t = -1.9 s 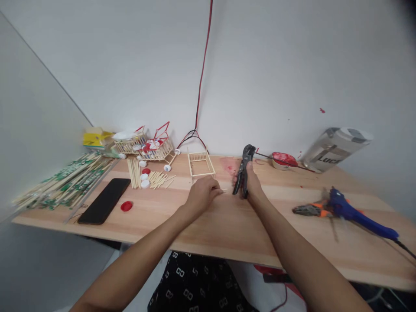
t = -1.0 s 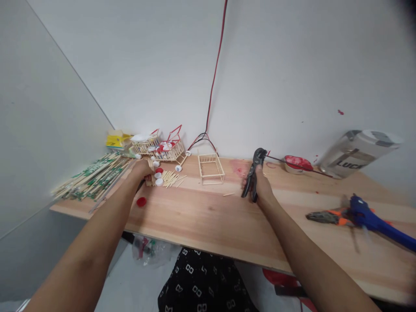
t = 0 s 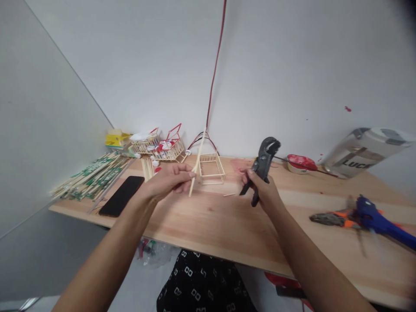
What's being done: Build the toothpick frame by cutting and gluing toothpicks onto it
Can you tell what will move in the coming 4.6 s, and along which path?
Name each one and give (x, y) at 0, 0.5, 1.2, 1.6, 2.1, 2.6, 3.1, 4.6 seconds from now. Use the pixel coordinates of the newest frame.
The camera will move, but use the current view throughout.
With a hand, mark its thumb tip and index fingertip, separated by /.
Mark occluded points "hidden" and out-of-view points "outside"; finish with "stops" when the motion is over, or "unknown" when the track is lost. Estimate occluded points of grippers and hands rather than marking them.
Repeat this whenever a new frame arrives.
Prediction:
black cutting pliers: (263, 165) (270, 163) (271, 162) (257, 166) (262, 165) (264, 164) stops
long wooden stick: (198, 163) (253, 168) (254, 167) (245, 171) (249, 172) (250, 172) (251, 171) (252, 166)
short wooden measuring piece: hidden (249, 175) (246, 178) (239, 180) (243, 181) stops
left hand: (197, 176)/(192, 180) (255, 179)/(246, 185) (246, 183)/(247, 191) (244, 179)/(242, 186) (245, 181)/(250, 189) (249, 188)/(247, 193) (248, 182)/(248, 193) (248, 184)/(250, 193)
right hand: (248, 169)/(242, 172) (250, 167)/(251, 177) (252, 166)/(251, 176) (240, 172)/(244, 184) (245, 170)/(249, 181) stops

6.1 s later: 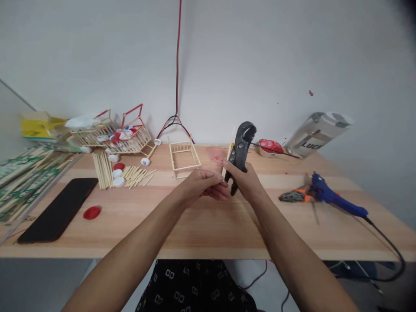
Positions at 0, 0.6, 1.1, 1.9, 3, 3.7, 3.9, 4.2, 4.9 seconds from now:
black cutting pliers: (240, 153) (239, 154) (237, 154) (238, 154) (236, 154) (233, 156) (233, 156) (234, 156) (259, 195)
long wooden stick: (229, 156) (226, 156) (227, 156) (228, 157) (226, 157) (225, 157) (224, 157) (225, 158) (235, 149)
left hand: (226, 177)/(228, 187) (226, 178)/(223, 186) (226, 176)/(224, 186) (227, 178)/(226, 187) (223, 172)/(224, 183) (224, 173)/(221, 181) stops
right hand: (223, 161)/(227, 174) (227, 158)/(224, 171) (222, 163)/(225, 176) (223, 162)/(225, 175) (221, 163)/(225, 175) (219, 164)/(224, 175) (219, 163)/(223, 174) (219, 163)/(222, 174) (256, 196)/(248, 208)

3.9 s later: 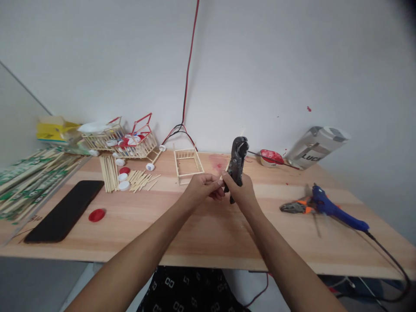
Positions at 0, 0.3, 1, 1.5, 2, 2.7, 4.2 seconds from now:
black cutting pliers: (236, 165) (237, 165) (262, 204) (253, 202) (253, 204) (252, 205) (246, 203)
long wooden stick: (228, 166) (228, 166) (239, 158) (248, 168) (249, 172) (247, 174) (248, 176)
short wooden measuring piece: (221, 179) (221, 178) (225, 177) (231, 186) (231, 188) hidden hidden
left hand: (228, 181)/(223, 189) (227, 181)/(222, 189) (229, 184)/(224, 191) (234, 193)/(227, 200) (232, 196)/(226, 205) (227, 195)/(222, 205) (216, 198)/(219, 202)
right hand: (223, 171)/(226, 182) (223, 171)/(226, 182) (259, 205)/(250, 217) (250, 201)/(244, 215) (250, 202)/(247, 220) (247, 204)/(248, 222) (241, 206)/(255, 223)

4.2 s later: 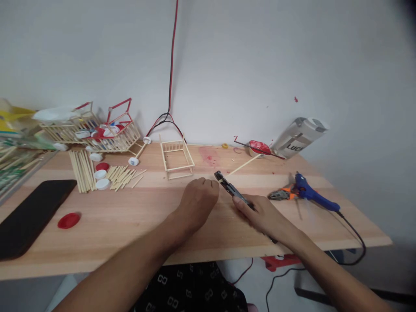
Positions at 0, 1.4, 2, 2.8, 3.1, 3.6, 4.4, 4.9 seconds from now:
black cutting pliers: (238, 195) (230, 196) (229, 196) (227, 197) (227, 197) (227, 195) (241, 173) (228, 164)
long wooden stick: (239, 168) (229, 173) (229, 172) (227, 176) (227, 177) (223, 153) hidden hidden
short wooden measuring piece: hidden hidden hidden hidden hidden hidden (223, 180) (214, 173)
left hand: (207, 191)/(211, 196) (208, 194)/(209, 196) (208, 190)/(210, 197) (206, 190)/(208, 193) (207, 191)/(209, 193) (207, 189)/(209, 194) (226, 185)/(223, 191) (220, 179)/(218, 187)
right hand: (233, 198)/(246, 214) (226, 197)/(240, 213) (225, 194)/(240, 214) (222, 193)/(238, 214) (223, 193)/(238, 215) (224, 193)/(240, 215) (226, 180)/(228, 190) (214, 171)/(219, 181)

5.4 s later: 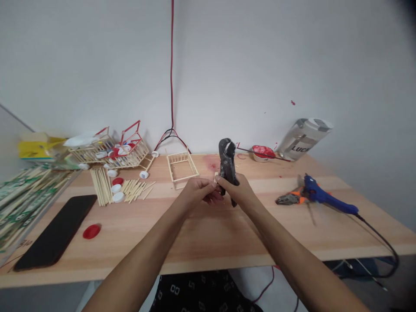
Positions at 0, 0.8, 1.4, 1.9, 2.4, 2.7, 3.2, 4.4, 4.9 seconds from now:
black cutting pliers: (228, 167) (240, 165) (241, 165) (235, 169) (228, 174) (227, 173) (234, 171) stops
long wooden stick: hidden hidden hidden (85, 160) (204, 185) (212, 187) (213, 184) (215, 168) (214, 170)
short wooden measuring piece: (216, 178) (226, 176) (227, 175) (223, 179) (218, 185) (217, 186) (222, 182) (219, 181) (220, 179)
left hand: (220, 184)/(221, 193) (126, 170)/(125, 176) unknown
right hand: (216, 177)/(221, 186) (227, 171)/(228, 179) (227, 170)/(229, 179) (221, 176)/(225, 184) (217, 183)/(222, 191) (217, 183)/(220, 190) (221, 177)/(223, 184) stops

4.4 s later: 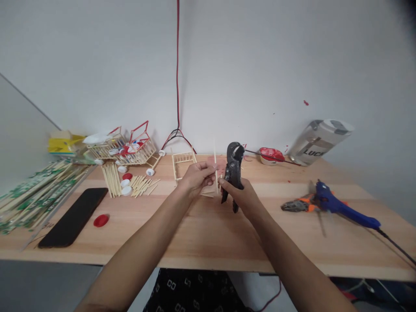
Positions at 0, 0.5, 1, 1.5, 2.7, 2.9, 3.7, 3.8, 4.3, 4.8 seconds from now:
black cutting pliers: (233, 172) (235, 171) (227, 174) (242, 169) (242, 169) (238, 171) (235, 172) (237, 171) (243, 171) (242, 170)
long wooden stick: (216, 168) (215, 170) (215, 167) (230, 164) (232, 165) (229, 166) (226, 168) (227, 169) (233, 168) (233, 167)
left hand: (222, 167)/(215, 172) (221, 172)/(217, 176) (221, 164)/(216, 171) (224, 189)/(219, 185) (223, 178)/(224, 184) (227, 181)/(223, 180) (226, 186)/(221, 180) (226, 186)/(221, 180) (229, 191)/(224, 181) (231, 187)/(224, 187)
right hand: (219, 179)/(223, 188) (221, 178)/(224, 186) (215, 184)/(220, 192) (227, 175)/(229, 182) (228, 175)/(229, 182) (224, 178)/(226, 184) (221, 179)/(224, 185) (222, 178)/(225, 184) (228, 175)/(230, 181) (227, 176)/(229, 182)

